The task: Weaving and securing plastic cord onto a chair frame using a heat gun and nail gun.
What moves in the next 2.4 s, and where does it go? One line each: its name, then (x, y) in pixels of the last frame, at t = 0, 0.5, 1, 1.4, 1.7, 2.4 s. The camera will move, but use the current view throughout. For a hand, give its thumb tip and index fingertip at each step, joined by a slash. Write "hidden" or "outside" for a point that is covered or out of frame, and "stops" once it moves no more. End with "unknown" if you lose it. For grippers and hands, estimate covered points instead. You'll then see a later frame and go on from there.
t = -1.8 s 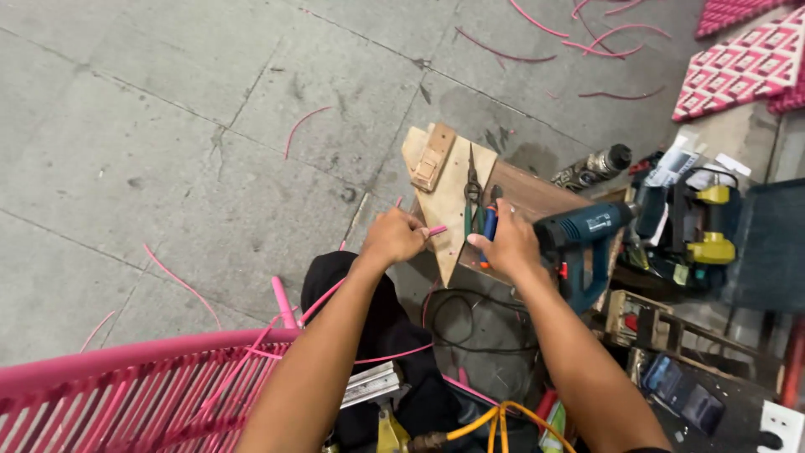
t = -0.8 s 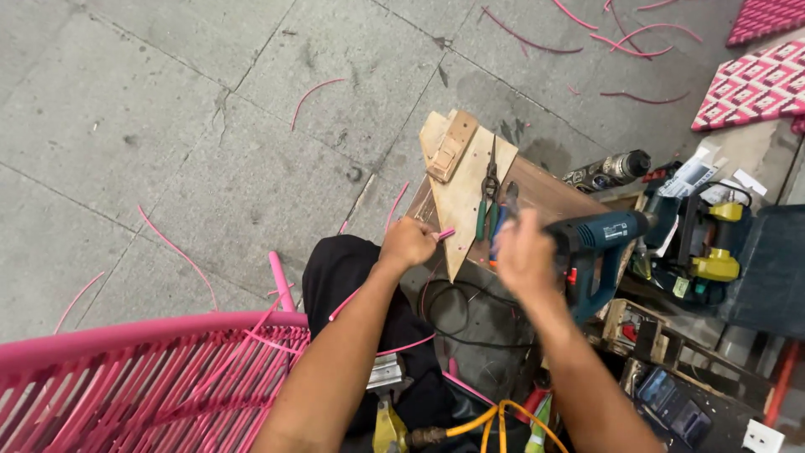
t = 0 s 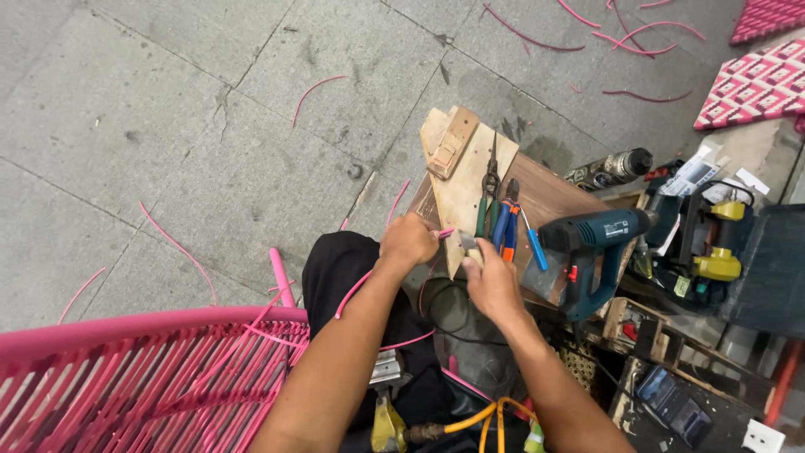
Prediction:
pink and purple cord pair: (438, 234) (437, 235) (437, 237) (439, 236) (442, 267) (433, 224)
left hand: (437, 234)/(437, 230) (436, 235)/(435, 230) (435, 240)/(423, 235) (440, 239)/(426, 234) (453, 235)/(424, 226) (444, 226)/(429, 222)
right hand: (464, 258)/(474, 237) (460, 251)/(468, 254) (465, 263)/(471, 256) (465, 263)/(471, 257) (471, 282)/(473, 281) (474, 258)/(478, 251)

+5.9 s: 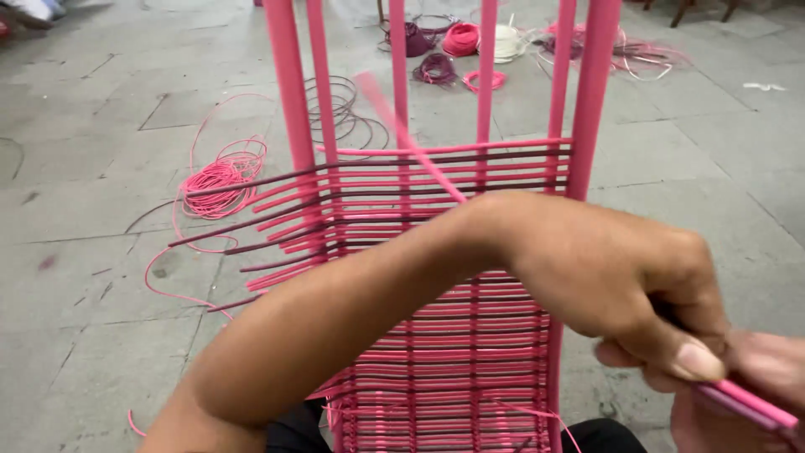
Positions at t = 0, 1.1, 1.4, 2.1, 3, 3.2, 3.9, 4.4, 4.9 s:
pink and purple cord pair: (459, 198) (510, 178) (516, 188) (505, 142) (396, 157) (385, 169) (375, 176) (367, 172) (378, 161)
left hand: (712, 370)/(654, 375) (578, 188)/(591, 173) (573, 198)/(587, 181) (558, 138)/(561, 134) (534, 125)/(521, 130) (528, 127)/(518, 130) (544, 170)/(537, 161) (543, 162)/(537, 166) (532, 144)/(517, 160)
right hand: (773, 364)/(770, 331) (654, 225)/(632, 218) (645, 207)/(615, 192) (611, 163)/(588, 148) (627, 190)/(599, 189) (624, 189)/(595, 193) (569, 159)/(562, 141) (581, 153)/(583, 134) (646, 160)/(639, 144)

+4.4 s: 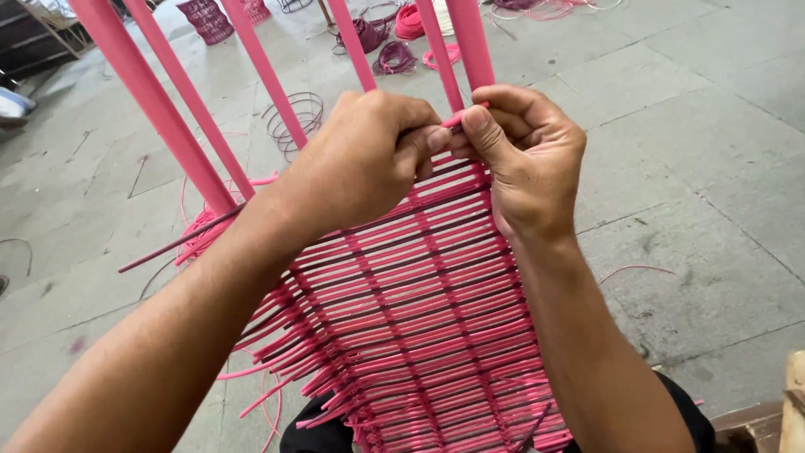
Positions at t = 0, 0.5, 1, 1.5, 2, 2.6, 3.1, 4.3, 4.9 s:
pink and purple cord pair: (269, 184) (277, 170) (248, 179) (244, 156) (291, 178) (431, 131) (433, 122) (271, 193) (297, 172)
left hand: (437, 133)/(437, 138) (424, 118)/(419, 137) (416, 119)/(389, 144) (408, 116)/(402, 124) (417, 115)/(417, 118) (439, 114)/(431, 128) (431, 110)/(415, 136) (424, 126)/(417, 132) (421, 124)/(416, 126)
right hand: (476, 115)/(477, 96) (540, 107)/(533, 93) (519, 208)/(504, 198) (518, 328)/(504, 314) (518, 295)/(503, 281) (479, 120)/(479, 106) (470, 118)/(480, 109) (493, 94)/(492, 96) (465, 105)/(464, 83)

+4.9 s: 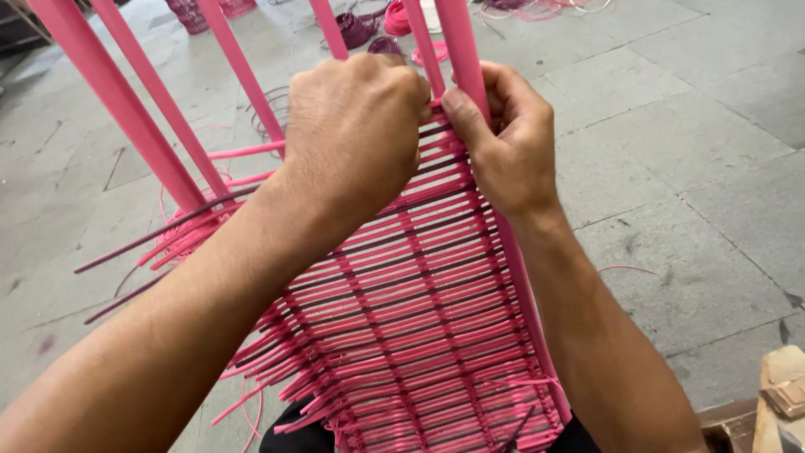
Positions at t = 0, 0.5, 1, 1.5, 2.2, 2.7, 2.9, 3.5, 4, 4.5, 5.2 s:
pink and purple cord pair: (277, 157) (239, 179) (223, 176) (213, 189) (184, 174) (188, 173) (191, 175) (192, 175) (388, 120) (403, 131) (387, 122)
yellow nail gun: outside outside outside (510, 387) (496, 192) (490, 198) (489, 199) (531, 192) hidden hidden hidden
left hand: (406, 110)/(400, 112) (400, 115)/(403, 117) (381, 116)/(394, 111) (359, 120)/(371, 117) (355, 111)/(363, 99) (361, 108)/(370, 94) (363, 108)/(371, 92) (367, 115)/(376, 97) (378, 134)/(376, 100) (385, 143)/(398, 91) (378, 126)/(377, 86)
right hand: (451, 91)/(450, 70) (459, 116)/(465, 96) unknown

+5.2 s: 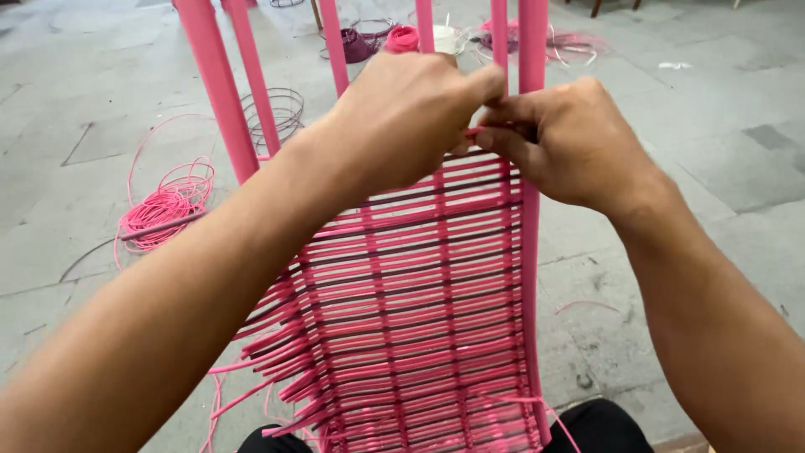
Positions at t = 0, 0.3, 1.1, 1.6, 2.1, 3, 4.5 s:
pink and purple cord pair: (470, 135) (411, 146) (446, 134) (437, 129) (435, 135) (421, 128) (254, 127)
yellow nail gun: hidden hidden hidden hidden hidden (497, 435) outside
left hand: (464, 137)/(473, 101) (428, 146)/(420, 117) (429, 127)/(433, 111) (419, 124)/(422, 117) (430, 142)/(418, 133) (413, 123)/(407, 112) (364, 141)/(378, 132)
right hand: (483, 135)/(483, 119) (474, 141)/(472, 129) (471, 132)/(469, 118) (446, 147)/(458, 134) (450, 143)/(456, 139) (440, 109)/(446, 107) outside/(513, 451)

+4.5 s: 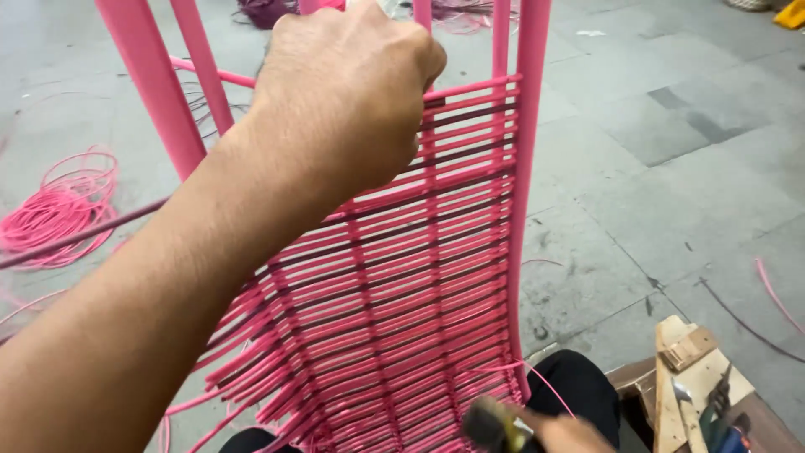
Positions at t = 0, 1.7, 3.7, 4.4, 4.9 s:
pink and purple cord pair: (252, 88) (116, 189) hidden hidden hidden
yellow nail gun: (499, 429) (505, 154) (479, 441) stops
short purple cord piece: hidden hidden hidden outside (449, 431)
left hand: (386, 103)/(402, 92) (394, 75)/(411, 56) unknown
right hand: (547, 452)/(516, 415) (497, 195)/(499, 173) (543, 281)/(539, 269) outside (482, 421)/(473, 409)

